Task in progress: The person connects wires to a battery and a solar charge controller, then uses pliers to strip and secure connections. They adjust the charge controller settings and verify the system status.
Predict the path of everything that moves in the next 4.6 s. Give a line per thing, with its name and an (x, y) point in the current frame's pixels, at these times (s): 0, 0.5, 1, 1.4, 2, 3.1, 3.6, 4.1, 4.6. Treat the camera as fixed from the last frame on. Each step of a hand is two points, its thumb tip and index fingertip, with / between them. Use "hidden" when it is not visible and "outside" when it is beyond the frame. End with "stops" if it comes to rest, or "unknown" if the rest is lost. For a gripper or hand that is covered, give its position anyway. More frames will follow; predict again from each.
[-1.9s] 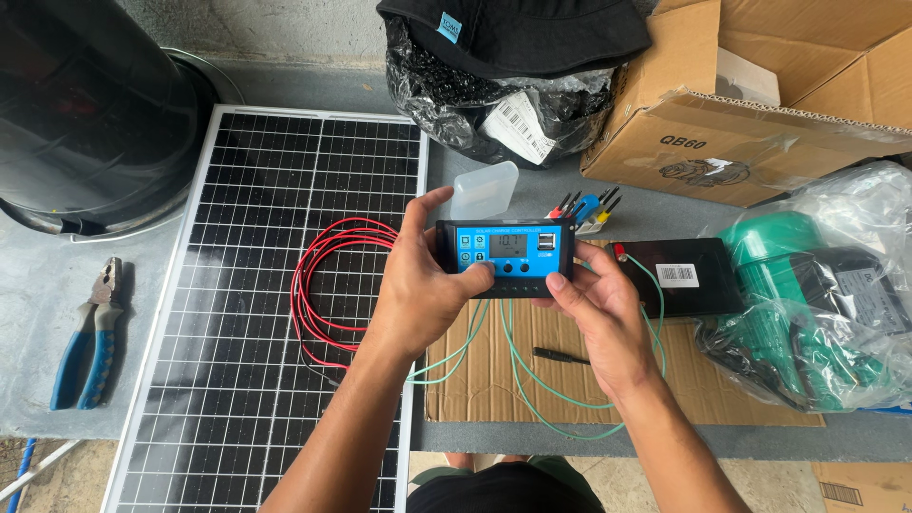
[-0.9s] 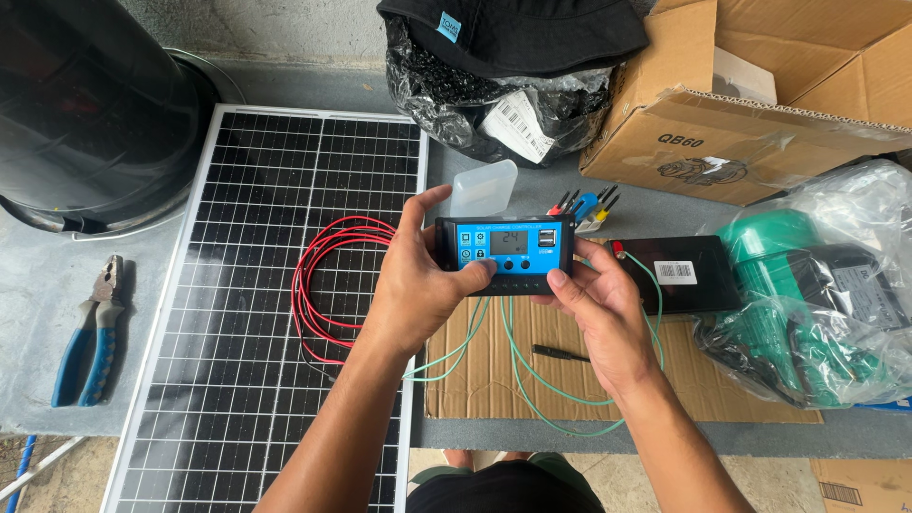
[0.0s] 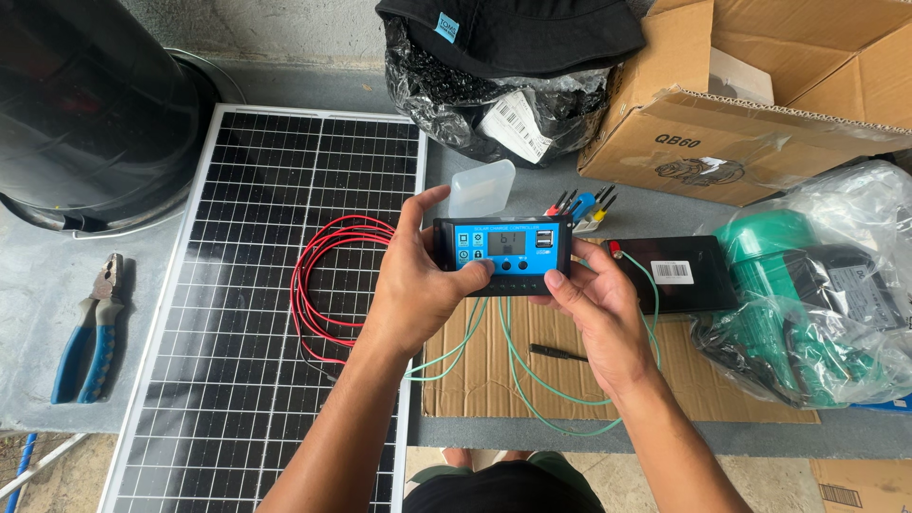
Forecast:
blue and black solar charge controller: (502, 255) (503, 256) (501, 256) (501, 259) (501, 259) (507, 239) (514, 238) (510, 247) (494, 264)
left hand: (488, 269)/(446, 192) (488, 270)/(446, 191) (487, 271)/(446, 192) (486, 272)/(448, 196) (486, 272)/(448, 195) (488, 251)/(451, 178) (498, 252)/(456, 176) (496, 266)/(433, 198) (482, 284)/(429, 215)
right hand: (554, 274)/(551, 239) (553, 274)/(551, 240) (553, 274)/(548, 242) (550, 276)/(547, 246) (551, 275)/(546, 243) (554, 257)/(551, 228) (564, 256)/(559, 225) (557, 266)/(548, 239) (541, 278)/(535, 250)

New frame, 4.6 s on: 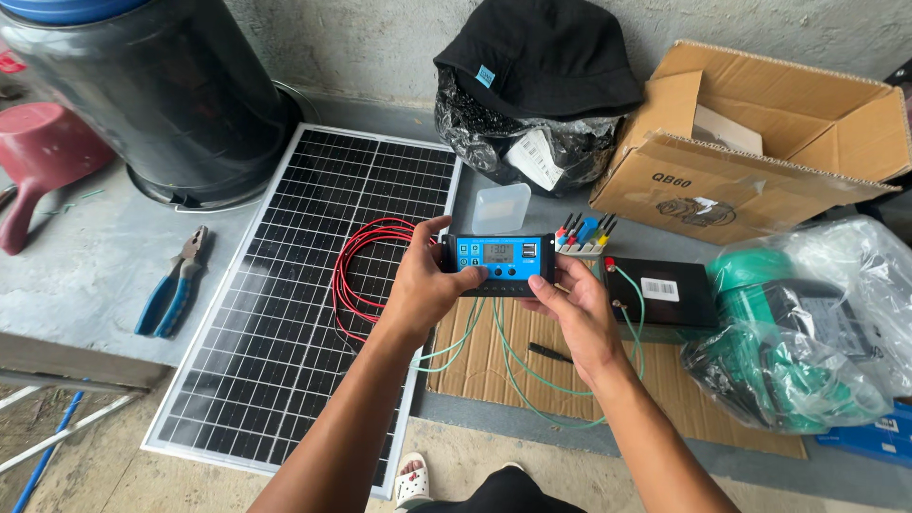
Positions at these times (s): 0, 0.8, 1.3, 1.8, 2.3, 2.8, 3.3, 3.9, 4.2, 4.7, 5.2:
left hand: (485, 274)/(449, 219) (483, 278)/(447, 218) (484, 277)/(448, 218) (470, 271)/(444, 221) (467, 276)/(443, 228) (468, 275)/(443, 227) (468, 276)/(443, 227) (469, 275)/(444, 227) (460, 263)/(444, 225) (460, 273)/(443, 228) (457, 272)/(442, 231)

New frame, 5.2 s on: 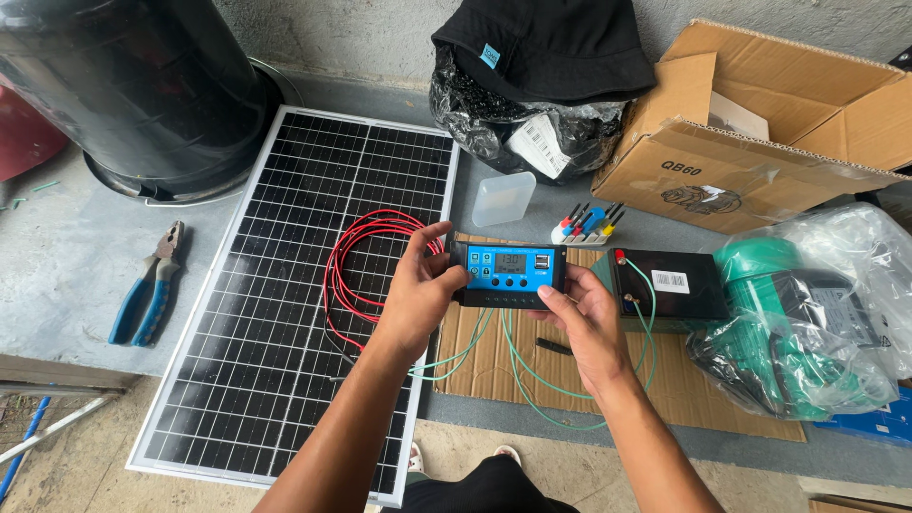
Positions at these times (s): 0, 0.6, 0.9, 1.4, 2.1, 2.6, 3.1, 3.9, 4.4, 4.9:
blue and black solar charge controller: (507, 274) (506, 273) (501, 273) (502, 272) (505, 268) (508, 288) (505, 292) (499, 296) stops
left hand: (467, 272)/(446, 226) (466, 272)/(445, 228) (462, 273)/(440, 229) (460, 271)/(439, 228) (463, 278)/(462, 244) (465, 301)/(463, 264) (460, 305)/(434, 240) (482, 305)/(437, 240) (475, 306)/(437, 241) (472, 305)/(435, 243)
right hand: (543, 288)/(544, 269) (544, 287)/(543, 271) (551, 277)/(539, 270) (555, 272)/(540, 269) (543, 275)/(546, 260) (549, 299)/(555, 277) (548, 293)/(552, 277) (537, 296)/(546, 282) stops

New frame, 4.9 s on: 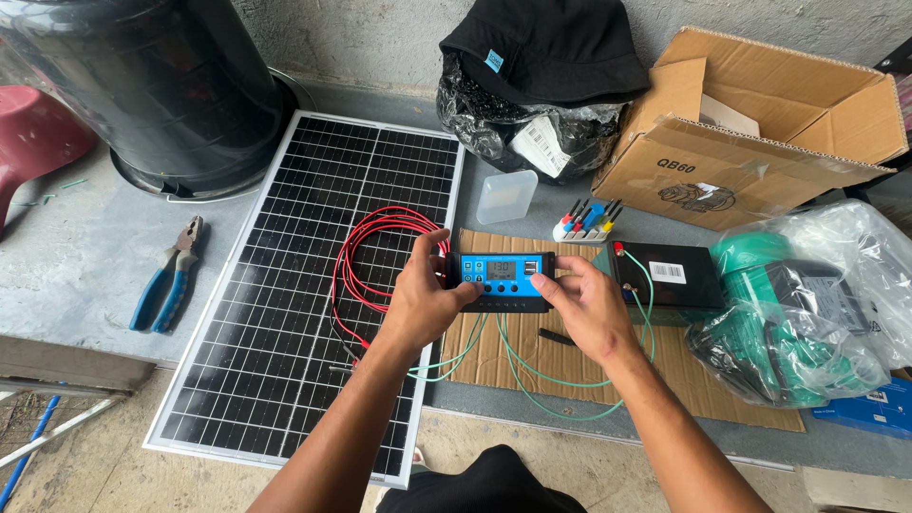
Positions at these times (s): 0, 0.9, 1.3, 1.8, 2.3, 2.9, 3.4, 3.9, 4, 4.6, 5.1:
blue and black solar charge controller: (500, 281) (498, 283) (498, 282) (498, 282) (497, 281) (498, 281) (500, 283) (502, 285) (502, 285) (501, 289) (502, 299)
right hand: (535, 279)/(544, 269) (533, 283)/(545, 266) (531, 284)/(545, 264) (531, 282)/(545, 262) (530, 281)/(545, 263) (531, 281)/(542, 269) (532, 283)/(541, 270) (535, 288)/(543, 275) (535, 287)/(544, 274) (536, 291)/(543, 276) (537, 303)/(545, 286)

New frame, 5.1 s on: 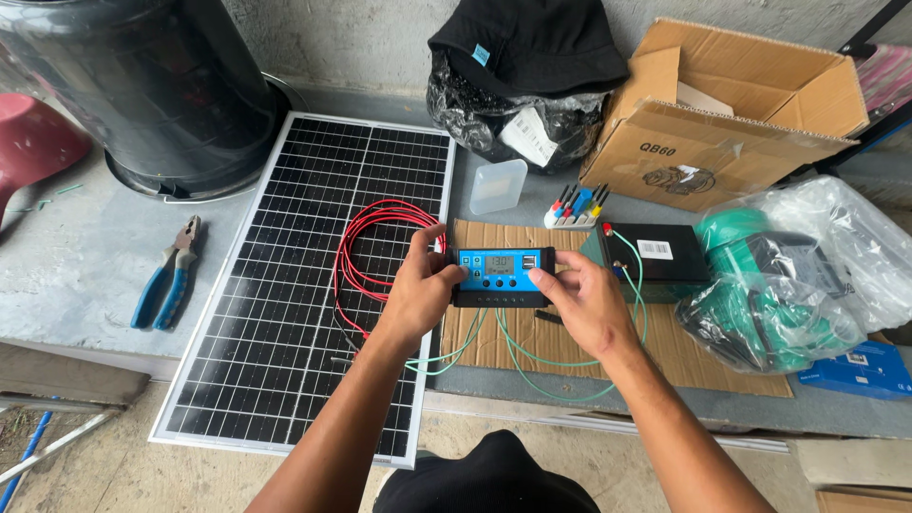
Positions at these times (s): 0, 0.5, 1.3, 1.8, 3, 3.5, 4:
blue and black solar charge controller: (499, 276) (501, 279) (502, 256) (501, 272) stops
left hand: (460, 271)/(439, 228) (466, 272)/(443, 232) (469, 253)/(451, 239) (477, 271)/(459, 249) (468, 219)/(471, 275) (487, 211)/(472, 254) (489, 213)/(471, 265)
right hand: (533, 277)/(540, 263) (536, 277)/(542, 265) (532, 250)/(537, 263) (530, 282)/(547, 266) (583, 228)/(569, 272) (590, 221)/(583, 243) (607, 223)/(602, 256)

